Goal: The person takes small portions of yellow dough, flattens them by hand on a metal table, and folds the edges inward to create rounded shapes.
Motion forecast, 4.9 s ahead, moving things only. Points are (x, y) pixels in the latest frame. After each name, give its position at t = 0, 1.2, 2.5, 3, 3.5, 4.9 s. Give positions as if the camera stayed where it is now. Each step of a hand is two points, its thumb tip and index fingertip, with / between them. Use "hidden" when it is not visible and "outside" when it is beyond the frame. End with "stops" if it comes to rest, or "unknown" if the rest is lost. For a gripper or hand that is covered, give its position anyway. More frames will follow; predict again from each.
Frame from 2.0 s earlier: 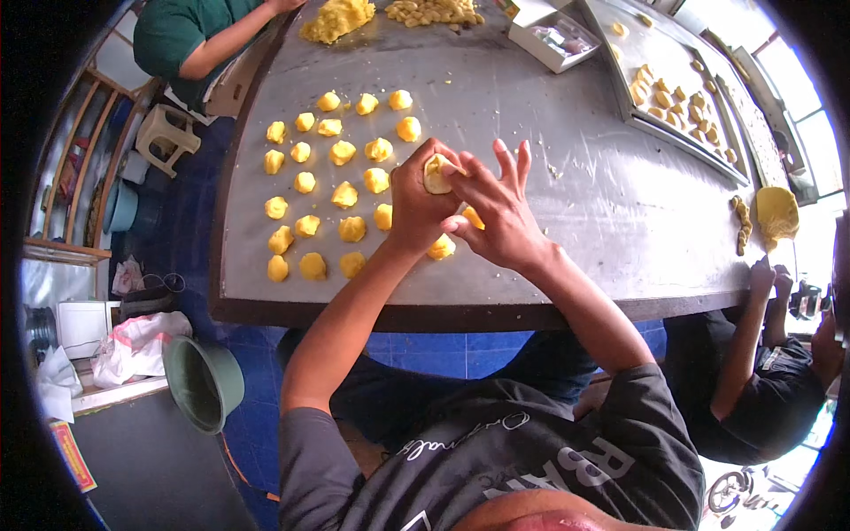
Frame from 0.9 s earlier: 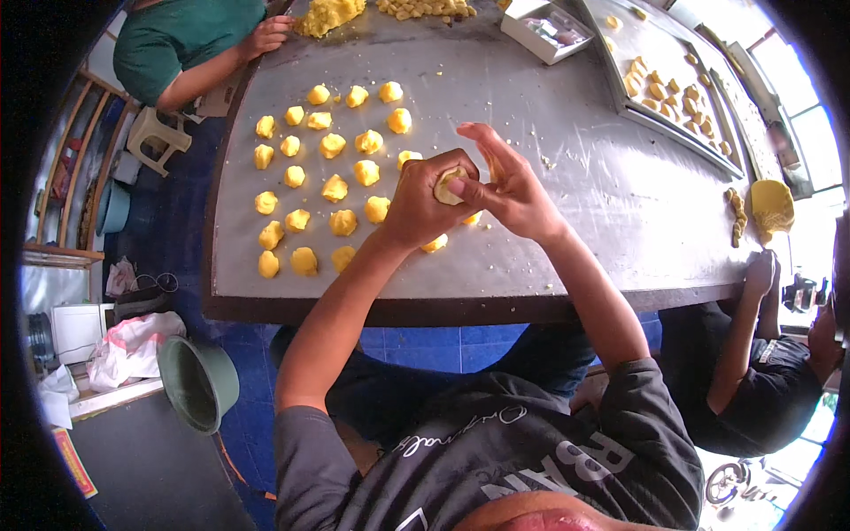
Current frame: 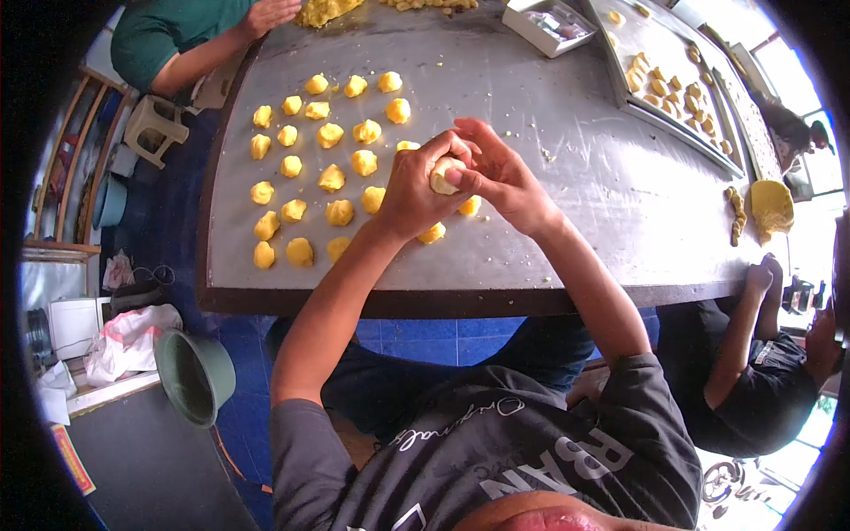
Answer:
pale filled dough ball: (446, 175) (456, 169) (492, 156) (510, 187) (508, 191) (509, 196)
left hand: (489, 180)/(465, 161) (489, 173)/(467, 160) (513, 186)/(501, 149) (507, 208)/(545, 168) (511, 212)/(538, 165) (339, 227)/(284, 168)
right hand: (455, 172)/(450, 125) (451, 187)/(463, 122) (588, 140)/(586, 109) (598, 156)/(599, 131) (584, 165)/(592, 134) (462, 133)/(496, 83)

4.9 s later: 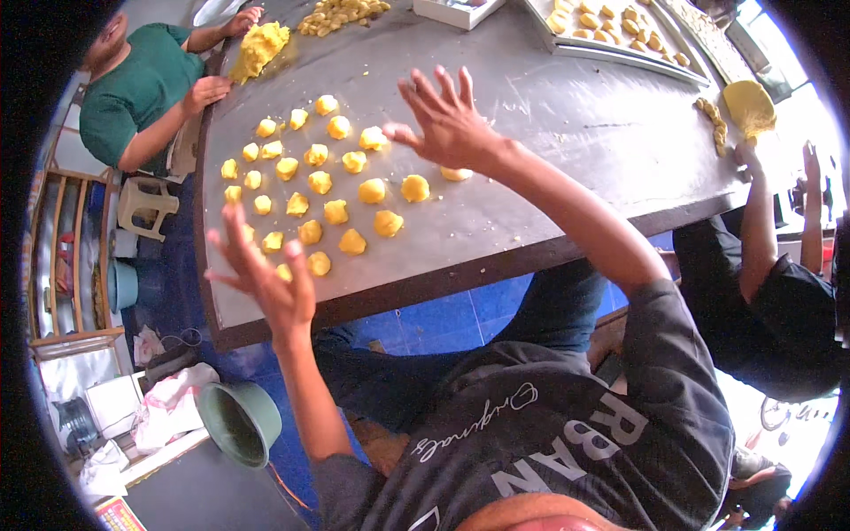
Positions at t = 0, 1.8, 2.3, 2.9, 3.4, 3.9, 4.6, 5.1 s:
left hand: (300, 243)/(243, 208) (261, 298)/(217, 289) (267, 303)/(224, 295) (270, 304)/(226, 296) (274, 306)/(228, 297) (276, 308)/(230, 296) (281, 311)/(241, 289) unknown
right hand: (390, 129)/(411, 73) (450, 191)/(434, 143) (443, 184)/(441, 138) (448, 178)/(444, 130) (449, 186)/(447, 122) (441, 179)/(430, 131) (453, 184)/(442, 166) (454, 181)/(448, 168)

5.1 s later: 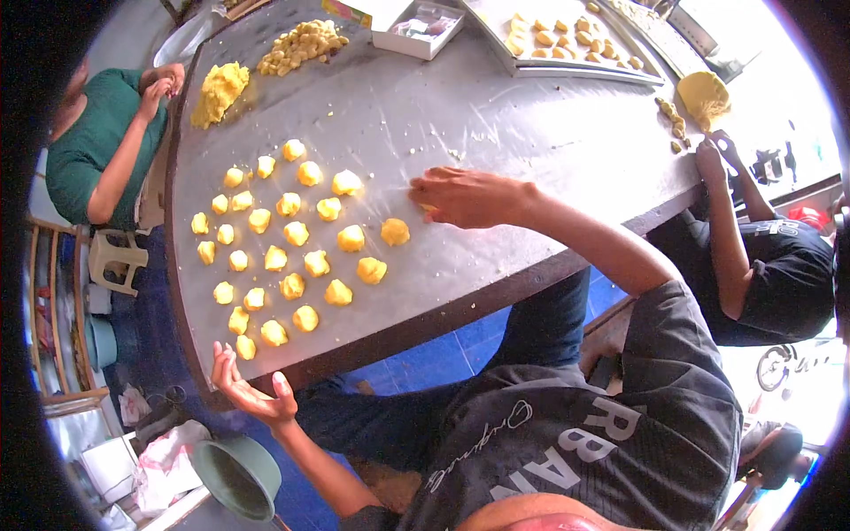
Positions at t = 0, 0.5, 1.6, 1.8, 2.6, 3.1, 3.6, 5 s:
pale filled dough ball: (428, 204) (457, 143) hidden hidden hidden hidden hidden hidden
yellow filling ball: (294, 150) (294, 150) (294, 150) (294, 147) (345, 130) stops
pale dough wrapper piece: hidden hidden hidden hidden hidden hidden (335, 58) (465, 202)
right hand: (431, 219)/(424, 206) (473, 125)/(454, 131) (353, 111)/(339, 95) (291, 154)/(286, 135) (325, 42)/(323, 40) (319, 50)/(326, 48) (354, 51)/(365, 54) (400, 164)/(405, 104)

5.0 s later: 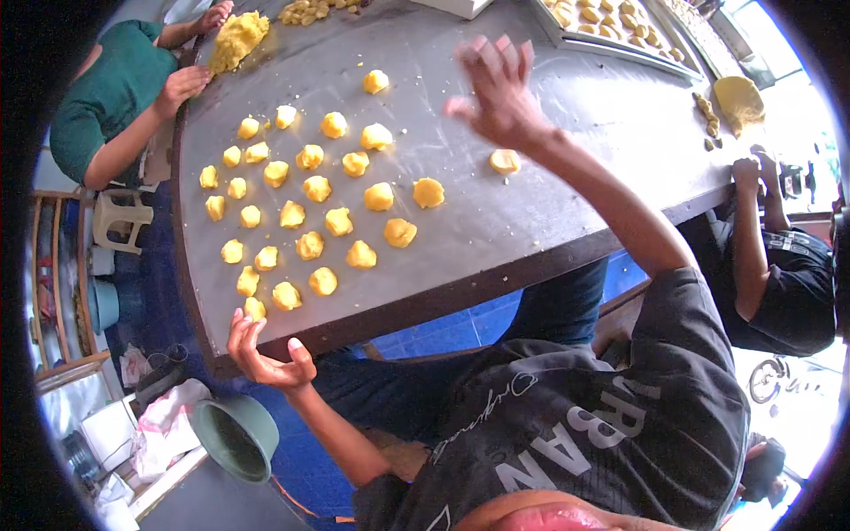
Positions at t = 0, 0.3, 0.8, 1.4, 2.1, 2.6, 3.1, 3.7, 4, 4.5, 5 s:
yellow filling ball: (376, 82) (376, 82) (376, 82) (376, 82) (376, 82) (376, 82) (376, 82) (376, 82) (376, 82) (389, 242) (393, 268)
pale dough wrapper piece: (505, 162) (505, 162) (505, 162) (505, 162) (505, 162) (506, 171) (520, 189) (402, 292) (388, 281) (374, 288) (379, 295)
right hand: (437, 122)/(446, 60) (447, 139)/(454, 81) (449, 138)/(457, 83) (451, 143)/(460, 88) (495, 132)/(486, 113) (501, 161)/(489, 146) (533, 164)/(510, 131) (414, 263)/(380, 231) (372, 88)/(378, 49) (388, 266)/(366, 229) (378, 285)/(372, 203)

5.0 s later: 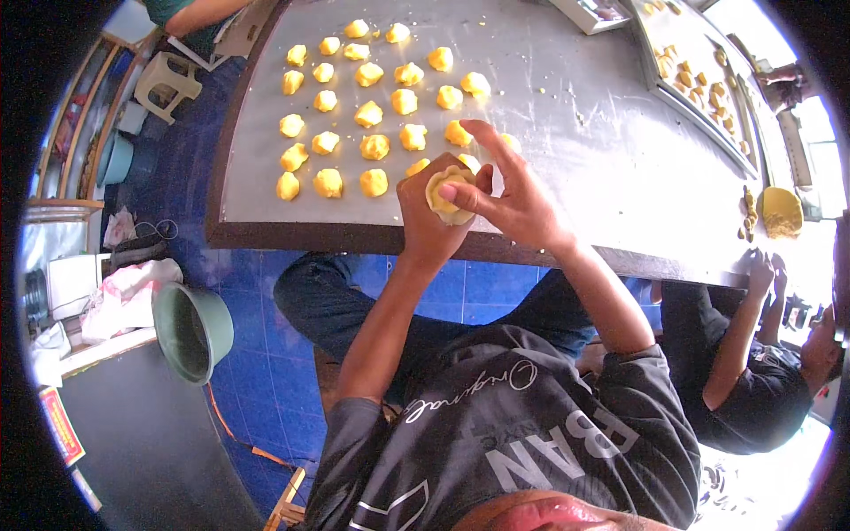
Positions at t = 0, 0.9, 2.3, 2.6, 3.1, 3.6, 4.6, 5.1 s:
left hand: (486, 181)/(466, 183) (485, 190)/(466, 184) (489, 183)/(467, 186) (491, 186)/(466, 188) (492, 196)/(471, 192) (496, 199)/(474, 198) (501, 206)/(480, 194) (497, 192)/(476, 196)
right hand: (443, 194)/(462, 128) (442, 217)/(465, 141) (446, 227)/(476, 128) (447, 220)/(476, 130) (449, 231)/(461, 129) (477, 232)/(484, 130) (474, 188)/(475, 126) (448, 201)/(479, 134)

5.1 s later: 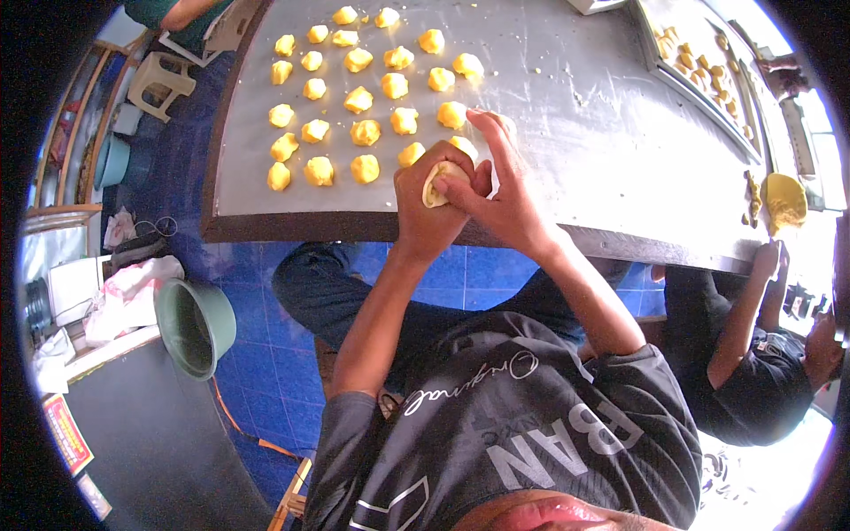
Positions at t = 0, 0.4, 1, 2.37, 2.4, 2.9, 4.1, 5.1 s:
pale dough wrapper piece: (444, 185) (454, 195) (459, 187) (536, 149) (549, 155) (558, 159) (563, 148) (563, 148)
left hand: (491, 174)/(469, 178) (500, 190)/(480, 182) (496, 184)/(481, 180) (552, 167)/(540, 137) (563, 167)/(550, 134) (565, 178)/(580, 153) (584, 176)/(603, 137) (307, 203)/(266, 158)
right hand: (440, 184)/(470, 113) (450, 172)/(454, 107) (429, 191)/(456, 95) (630, 161)/(638, 125) (637, 163)/(646, 129) (645, 183)/(662, 160) (610, 175)/(626, 156) (525, 97)/(550, 65)

